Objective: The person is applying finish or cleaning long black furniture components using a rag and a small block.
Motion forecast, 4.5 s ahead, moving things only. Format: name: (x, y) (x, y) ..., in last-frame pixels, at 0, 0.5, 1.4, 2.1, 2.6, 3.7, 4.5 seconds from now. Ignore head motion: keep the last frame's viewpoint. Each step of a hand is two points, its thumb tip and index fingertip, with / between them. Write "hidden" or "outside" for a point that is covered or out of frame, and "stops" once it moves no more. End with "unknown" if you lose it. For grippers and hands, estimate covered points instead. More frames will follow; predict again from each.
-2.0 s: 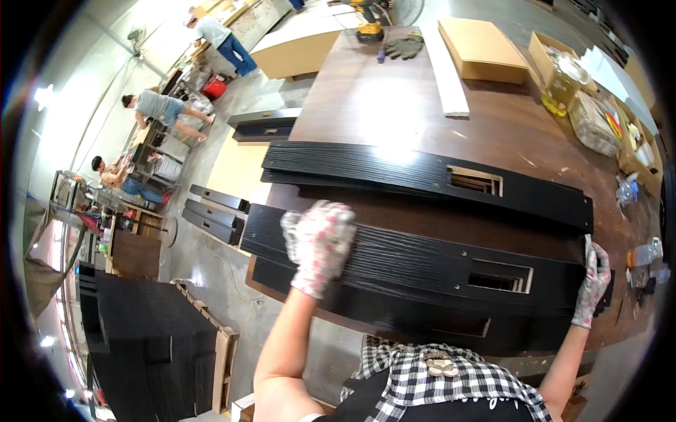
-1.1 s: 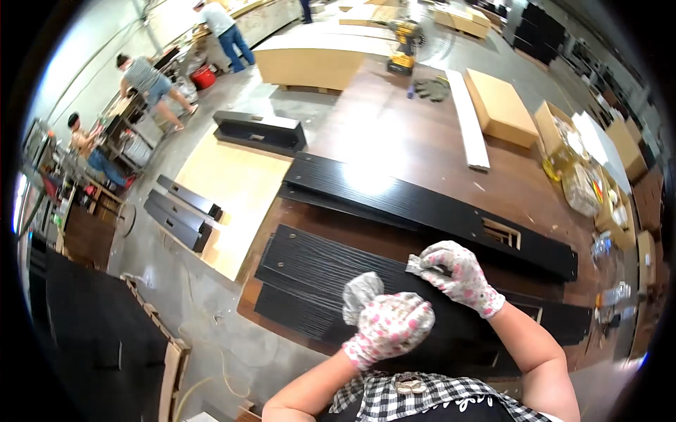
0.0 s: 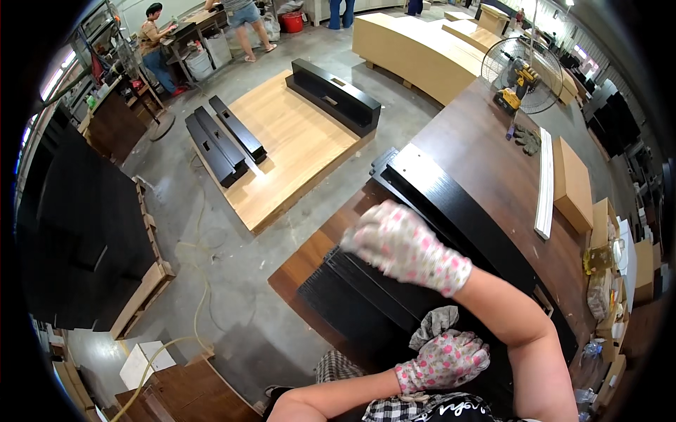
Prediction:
crumpled grey rag: (435, 325) (431, 323) (432, 316) (495, 334) (490, 357) (509, 362) (496, 362)
small black-stained sponge block: (348, 242) (384, 217) (541, 363) (534, 359) (555, 383) (568, 396) (548, 418)
left hand: (478, 365)/(485, 348) (474, 363)/(481, 347) (451, 356)/(468, 342) (483, 382)/(508, 360) (474, 376)/(498, 358) (486, 379)/(513, 363) (480, 378)/(501, 357)
right hand: (358, 247)/(354, 244) (393, 230)/(390, 222) (538, 364)/(539, 363) (527, 368)/(529, 366) (554, 387)/(553, 386) (565, 400)/(565, 397) (543, 421)/(545, 420)

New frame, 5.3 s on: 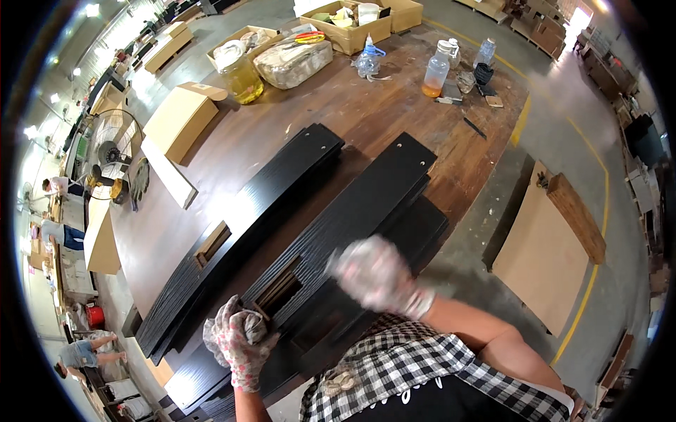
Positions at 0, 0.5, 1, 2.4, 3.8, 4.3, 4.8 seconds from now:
crumpled grey rag: (243, 328) (201, 358) (177, 382) (175, 367) (176, 372) (190, 373) (190, 371)
small black-stained sponge block: (335, 263) (335, 253) (284, 308) (188, 405) (224, 373) (253, 344) (404, 189)
left hand: (273, 337)/(249, 317) (213, 354)/(196, 346) (184, 371)/(175, 370) (181, 371)/(173, 364) (182, 372)/(170, 365) (208, 361)/(194, 353) (203, 365)/(191, 358)
right hand: (340, 277)/(337, 266) (337, 261)/(342, 258) (283, 310)/(283, 308) (200, 408)/(195, 406) (234, 381)/(225, 378) (262, 353)/(252, 348) (404, 194)/(408, 191)

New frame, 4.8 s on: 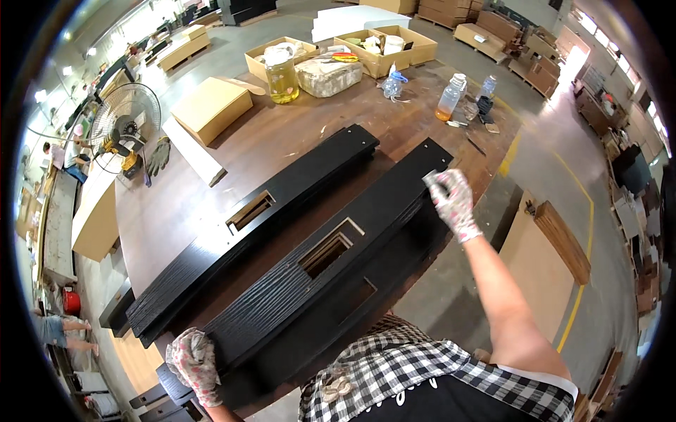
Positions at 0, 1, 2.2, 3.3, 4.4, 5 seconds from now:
crumpled grey rag: (192, 351) (189, 375) (416, 178) (466, 181) (472, 198) (480, 178)
small black-stained sponge block: (431, 178) (411, 143) hidden hidden hidden (481, 160)
long black slotted board: (287, 283) (287, 283) (287, 283) (219, 236) (234, 222) (234, 222)
left hand: (209, 346)/(196, 337) (207, 352)/(195, 340) (341, 280)/(332, 254) (266, 246)/(244, 204) (464, 214)/(441, 165) (478, 157)/(472, 153)
right hand: (430, 182)/(434, 180) (412, 143)/(417, 141) (376, 204)/(369, 184) (480, 154)/(480, 144) (482, 175)/(477, 164) (483, 164)/(476, 159)

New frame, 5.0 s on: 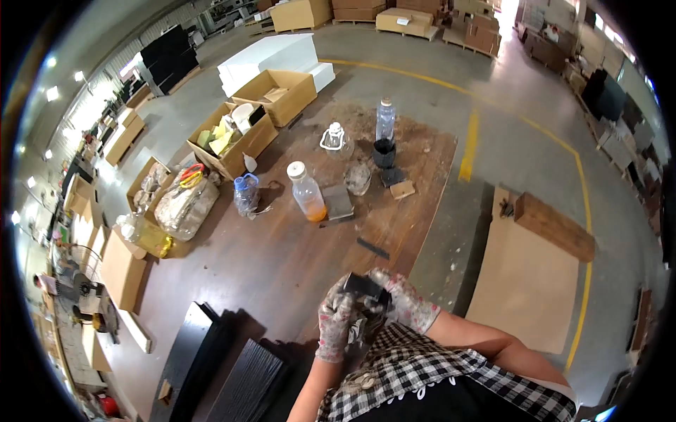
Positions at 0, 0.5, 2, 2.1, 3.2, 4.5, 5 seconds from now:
crumpled grey rag: (362, 322) (397, 239) (410, 192) (411, 193) (411, 186) (411, 201) (411, 196)
small black-stained sponge block: (365, 288) (381, 213) (390, 175) (390, 175) (391, 165) (394, 178) (392, 175)
flat black-stained stirring blade: hidden hidden (396, 152) (397, 154) (401, 159) (411, 163) (412, 157)
left hand: (351, 298)/(351, 280) (378, 217)/(375, 211) (393, 184)/(387, 174) (393, 183)/(388, 174) (384, 168)/(389, 168) (390, 184)/(389, 178) (389, 181)/(389, 177)
right hand: (368, 294)/(363, 282) (402, 156)/(404, 150) (410, 147)/(404, 150) (410, 149)/(405, 152) (425, 164)/(411, 154) (423, 153)/(415, 156) (427, 150)/(419, 150)

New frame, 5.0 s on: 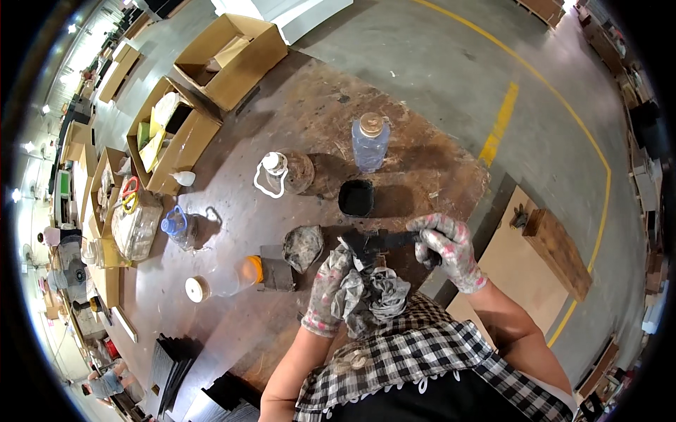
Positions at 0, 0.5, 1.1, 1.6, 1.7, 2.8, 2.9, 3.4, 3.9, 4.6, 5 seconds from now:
crumpled grey rag: (372, 298) (372, 298) (373, 303) (367, 305) (361, 304) (364, 303) (363, 303) (358, 305) (359, 304) (360, 319) (360, 321)
small black-stained sponge block: (358, 249) (358, 249) (361, 257) (352, 257) (345, 258) (331, 263) (332, 263) (331, 260) (331, 262) (343, 272) (343, 278)
flat black-stained stirring blade: (394, 241) (383, 248) (389, 241) (385, 257) (390, 261) (363, 266) (361, 264) (370, 254) (358, 258) (358, 259) (369, 211)
left hand: (347, 267)/(354, 247) (343, 260)/(351, 247) (342, 268)/(357, 245) (345, 280)/(348, 254) (337, 277)/(341, 255) (324, 270)/(329, 258) (326, 270)/(332, 259) (318, 276)/(323, 253) (321, 271)/(327, 258) (326, 288)/(339, 260) (345, 296)/(344, 270)
right hand: (425, 232)/(411, 227) (412, 248)/(402, 240) (414, 234)/(401, 232) (406, 245)/(395, 244) (409, 248)/(395, 247) (393, 263)/(384, 258) (392, 262)/(381, 257) (393, 237)/(381, 240) (389, 252)/(376, 248) (386, 235)/(371, 237) (394, 203)/(382, 199)

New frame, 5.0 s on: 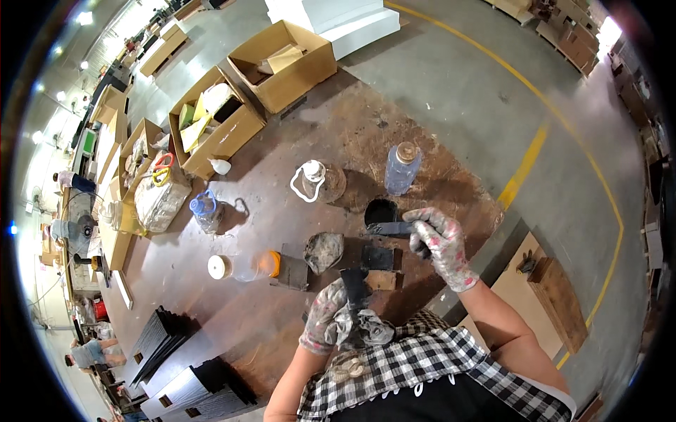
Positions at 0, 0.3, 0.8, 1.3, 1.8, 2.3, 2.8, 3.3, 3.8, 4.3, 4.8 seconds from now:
crumpled grey rag: (362, 328) (362, 323) (360, 319) (351, 322) (365, 335) (368, 357) (324, 411) outside outside (153, 414) (150, 409)
small black-stained sponge block: (355, 286) (356, 280) (353, 279) (339, 285) (359, 296) (356, 321) (306, 382) outside outside (170, 374) (177, 368)
flat black-stained stirring blade: (391, 228) (391, 211) (391, 211) hidden hidden hidden hidden hidden hidden hidden hidden
clear bluish bottle with brown cap: (401, 169) (401, 169) (371, 130) (345, 106) stops
clear jug with white handle: (322, 181) (322, 181) (322, 181) (320, 182) (384, 195) (379, 216) stops
left hand: (354, 302)/(357, 279) (346, 295)/(354, 275) (336, 292)/(351, 272) (328, 299)/(337, 280) (355, 323)/(352, 294) (347, 336)/(352, 316) (293, 401)/(285, 362) outside outside/(197, 418) (152, 410)/(142, 404) (143, 402)/(141, 399)
right hand: (413, 225)/(404, 219) (408, 192)/(417, 162) (364, 110)/(363, 95) (314, 177)/(302, 156) (398, 184)/(390, 162) (394, 200)/(390, 177) (307, 378)/(298, 370) outside outside (170, 377)/(163, 369) (178, 373)/(172, 364)

